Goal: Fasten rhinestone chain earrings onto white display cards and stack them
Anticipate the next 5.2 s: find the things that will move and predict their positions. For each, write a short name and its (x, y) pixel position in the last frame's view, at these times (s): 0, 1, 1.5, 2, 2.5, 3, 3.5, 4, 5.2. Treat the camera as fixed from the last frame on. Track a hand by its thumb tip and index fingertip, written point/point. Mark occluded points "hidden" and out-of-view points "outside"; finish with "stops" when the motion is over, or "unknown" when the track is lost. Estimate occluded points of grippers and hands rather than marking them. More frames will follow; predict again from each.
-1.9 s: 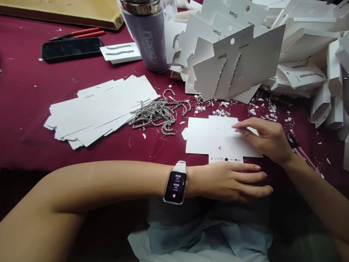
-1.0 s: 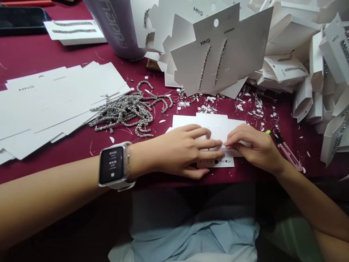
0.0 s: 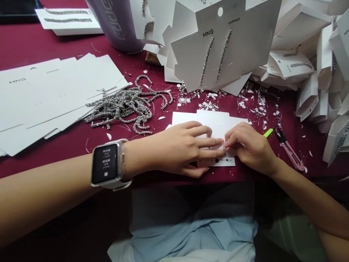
left hand: (208, 168)/(226, 154) (207, 167)/(225, 156) (206, 167)/(224, 156) (209, 162)/(222, 150) (211, 146)/(209, 143) (210, 147)/(209, 144) (205, 146)/(209, 144) (207, 150)/(211, 147) (198, 163)/(200, 157)
right hand: (233, 141)/(229, 149) (226, 145)/(225, 148) (229, 146)/(226, 148) (225, 148)/(223, 148) (225, 146)/(225, 147) (233, 138)/(231, 138) (232, 95)/(225, 92) (271, 93)/(260, 91) (245, 94)/(241, 94)

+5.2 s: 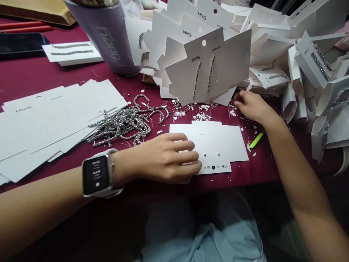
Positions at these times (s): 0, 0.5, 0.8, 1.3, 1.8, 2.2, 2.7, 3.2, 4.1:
white display card with earring posts: (209, 146) (207, 147) (204, 147) (203, 146) stops
tiny earring back: hidden (227, 106) (210, 149) (206, 155) (206, 155) (207, 155) (207, 156) (204, 155) (208, 156)
right hand: (234, 104)/(231, 103) (235, 101)/(231, 98) (211, 152)/(213, 151) (208, 155)/(212, 158) (209, 154)/(213, 159) (212, 150)/(212, 158) (215, 150)/(212, 159) (210, 154)/(207, 158) (210, 157)/(210, 159)

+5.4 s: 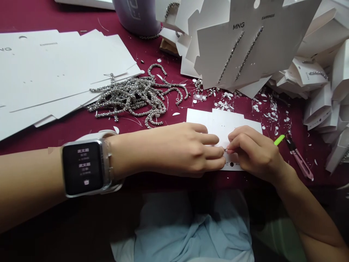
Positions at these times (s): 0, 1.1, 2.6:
right hand: (234, 145)/(232, 155) (232, 154)/(228, 148) (239, 148)/(230, 152)

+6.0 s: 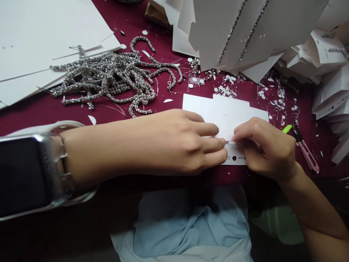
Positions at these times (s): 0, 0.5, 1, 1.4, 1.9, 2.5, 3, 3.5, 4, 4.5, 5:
right hand: (243, 138)/(235, 148) (238, 139)/(235, 141) (237, 141)/(233, 143) (238, 142)/(237, 143) (238, 143)/(235, 142) (238, 142)/(235, 141) (237, 143)/(235, 142) (237, 142)/(235, 141) (237, 143)/(233, 142) (238, 144)/(232, 144) (237, 146)/(230, 144)

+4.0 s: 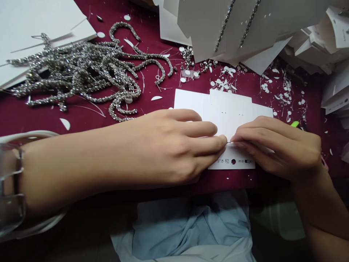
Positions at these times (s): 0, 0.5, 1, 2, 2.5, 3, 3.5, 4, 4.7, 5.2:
left hand: (216, 162)/(219, 163) (214, 163)/(218, 162) (214, 162)/(220, 162) (214, 164)/(218, 158) (214, 166)/(217, 159) (219, 160)/(223, 154) (218, 159)/(220, 157) (218, 160)/(217, 162) (216, 161)/(210, 159) (215, 161)/(210, 160)
right hand: (237, 144)/(232, 144) (237, 145)/(230, 146) (236, 147)/(228, 146) (236, 147)/(231, 144) (237, 144)/(233, 142) (242, 138)/(234, 145) (247, 137)/(235, 150) (245, 138)/(232, 150) (234, 141)/(230, 149) (235, 141)/(231, 151)

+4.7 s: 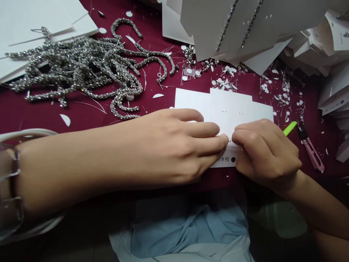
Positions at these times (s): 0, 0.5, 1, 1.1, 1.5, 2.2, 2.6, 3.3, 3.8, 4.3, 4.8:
white display card with earring posts: (225, 126) (225, 126) (225, 126) (225, 126) (225, 126) (237, 128) (233, 126) stops
left hand: (217, 158)/(211, 157) (216, 158)/(210, 158) (217, 157)/(210, 158) (217, 157)/(209, 159) (219, 161)/(218, 154) (240, 145)/(215, 154) (233, 144)/(214, 153) (233, 148)/(218, 157) (231, 145)/(219, 160) (228, 146)/(221, 158) (228, 146)/(221, 158)
right hand: (234, 140)/(230, 147) (235, 140)/(232, 149) (234, 140)/(232, 152) (234, 140)/(232, 152) (238, 139)/(230, 149) (232, 141)/(230, 147) (227, 140)/(226, 148) (227, 142)/(223, 148) stops

